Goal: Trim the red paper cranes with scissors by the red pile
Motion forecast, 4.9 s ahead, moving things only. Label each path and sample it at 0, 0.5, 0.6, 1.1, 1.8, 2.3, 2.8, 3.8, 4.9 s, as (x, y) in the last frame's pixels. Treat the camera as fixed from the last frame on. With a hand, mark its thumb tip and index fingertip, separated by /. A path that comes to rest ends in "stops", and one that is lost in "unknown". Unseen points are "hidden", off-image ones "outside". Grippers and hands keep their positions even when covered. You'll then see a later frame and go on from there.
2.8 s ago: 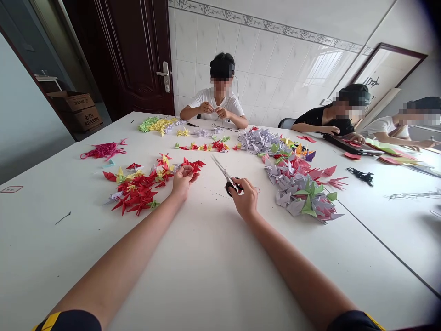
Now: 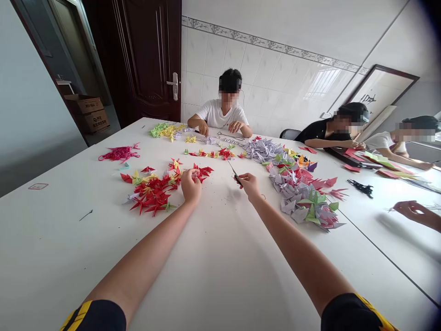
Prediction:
black-handled scissors: (235, 175) (235, 191) (234, 190) (230, 192) (229, 193) (229, 193) (230, 193) (224, 204) (233, 193)
red paper crane: (201, 175) (198, 176) (198, 176) (198, 176) (199, 177) (206, 178) (211, 184) (211, 184) (218, 181)
left hand: (194, 179)/(200, 172) (196, 182)/(202, 178) (196, 183)/(202, 178) (192, 183)/(198, 176) (194, 183)/(198, 176) (198, 183)/(201, 179) (197, 183)/(203, 177) (198, 177)/(200, 175) (211, 181)/(213, 173)
right hand: (234, 177)/(239, 179) (237, 196)/(239, 197) (236, 197)/(238, 197) (234, 201)/(234, 200) (233, 201)/(234, 201) (233, 201)/(234, 202) (235, 201)/(235, 200) (223, 209)/(225, 209) (234, 197)/(234, 198)

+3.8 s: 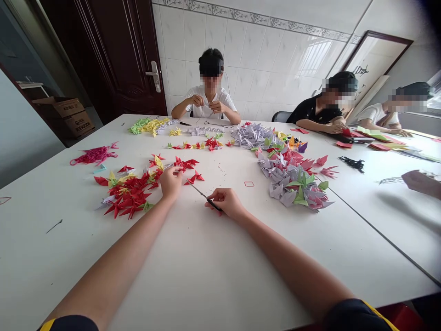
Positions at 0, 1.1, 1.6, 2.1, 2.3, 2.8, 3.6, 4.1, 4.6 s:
black-handled scissors: (207, 198) (216, 185) (216, 183) (214, 186) (214, 187) (213, 187) (213, 188) stops
left hand: (181, 172)/(183, 169) (194, 175)/(196, 166) (192, 168)/(195, 172) (194, 174)/(188, 169) (193, 174)/(186, 165) (193, 173)/(189, 171) (189, 173)/(190, 168) (188, 173)/(192, 168) (191, 171)/(194, 165)
right hand: (206, 202)/(210, 202) (218, 189)/(219, 190) (213, 191)/(219, 186) (212, 193)/(217, 190) (212, 193)/(217, 190) (212, 194)/(215, 190) (212, 194)/(215, 191) stops

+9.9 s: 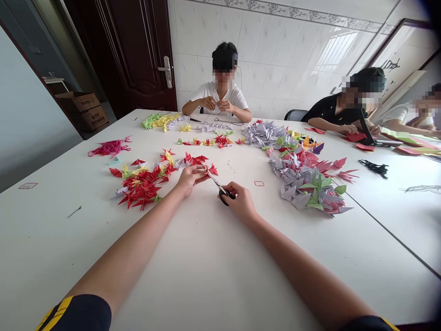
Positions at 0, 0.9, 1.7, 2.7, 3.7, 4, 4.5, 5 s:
left hand: (208, 173)/(207, 167) (209, 173)/(209, 167) (210, 176)/(209, 169) (212, 176)/(211, 169) (212, 177)/(212, 169) (206, 170)/(205, 166) (201, 167)/(199, 163) (202, 167)/(200, 163)

